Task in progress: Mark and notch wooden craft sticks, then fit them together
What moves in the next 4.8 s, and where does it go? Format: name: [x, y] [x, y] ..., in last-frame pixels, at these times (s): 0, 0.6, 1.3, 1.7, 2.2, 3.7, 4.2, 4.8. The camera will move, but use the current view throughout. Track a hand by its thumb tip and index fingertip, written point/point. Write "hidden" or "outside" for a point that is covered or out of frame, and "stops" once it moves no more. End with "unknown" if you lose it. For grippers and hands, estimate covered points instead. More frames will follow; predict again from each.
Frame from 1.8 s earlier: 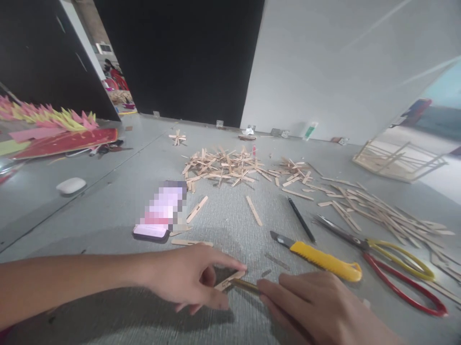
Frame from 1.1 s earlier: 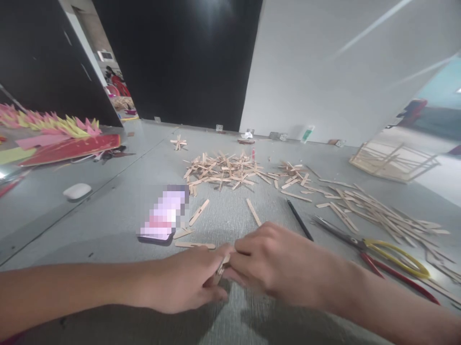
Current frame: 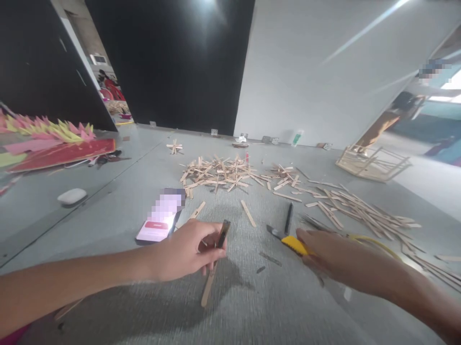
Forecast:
thin metal chisel: [221, 240] [217, 242] [215, 255] [220, 252] [221, 254] [223, 253] [222, 253] [223, 257]
yellow utility knife: [297, 226] [283, 154] [218, 184] [279, 161] [287, 169] [256, 187] [283, 177] [250, 198]
left hand: [228, 253]/[222, 255] [230, 250]/[223, 264] [228, 253]/[223, 265] [231, 266]/[226, 275] [230, 267]/[226, 275] [230, 268]/[225, 275] [228, 267]/[224, 275] [230, 271]/[226, 279]

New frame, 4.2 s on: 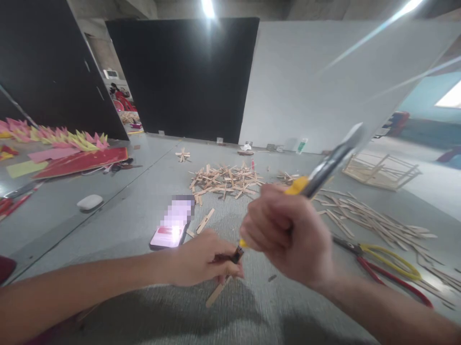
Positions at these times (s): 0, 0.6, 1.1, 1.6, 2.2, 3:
thin metal chisel: [235, 259] [236, 262] [238, 259] [238, 260] [237, 261] [231, 248]
yellow utility knife: [301, 189] [274, 206] [292, 193] [262, 219] [312, 179] [268, 218]
left hand: [242, 273]/[237, 281] [244, 277]/[240, 285] [244, 278]/[239, 285] [245, 274]/[238, 282] [245, 280]/[239, 288] [244, 251]/[241, 269]
right hand: [248, 211]/[280, 235] [238, 214]/[270, 236] [244, 211]/[276, 231] [242, 215]/[275, 235] [248, 209]/[281, 230] [264, 223]/[272, 230]

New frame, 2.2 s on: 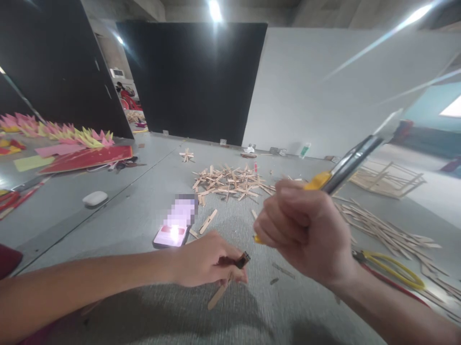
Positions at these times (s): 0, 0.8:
thin metal chisel: [241, 263] [235, 250]
yellow utility knife: [321, 184] [271, 221]
left hand: [248, 282]/[242, 290] [249, 254]/[245, 271]
right hand: [257, 212]/[288, 233] [267, 226]/[276, 234]

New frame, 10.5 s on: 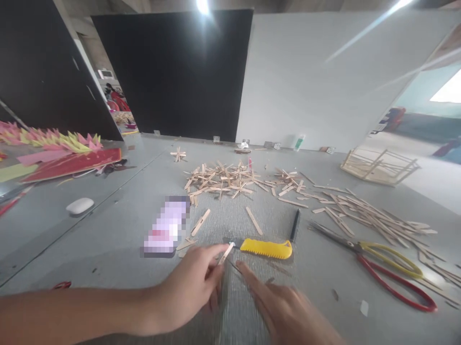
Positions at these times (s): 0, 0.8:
wooden craft stick: [224, 257] [253, 298]
left hand: [229, 264]/[233, 246] [237, 305]/[236, 305]
right hand: [272, 304]/[238, 265] [265, 287]/[249, 253]

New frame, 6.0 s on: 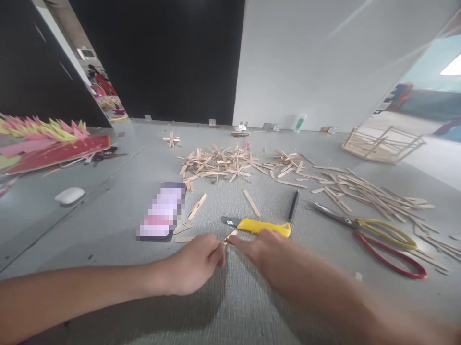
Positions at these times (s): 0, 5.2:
wooden craft stick: [226, 241] [234, 251]
left hand: [224, 249]/[217, 266] [226, 253]/[220, 288]

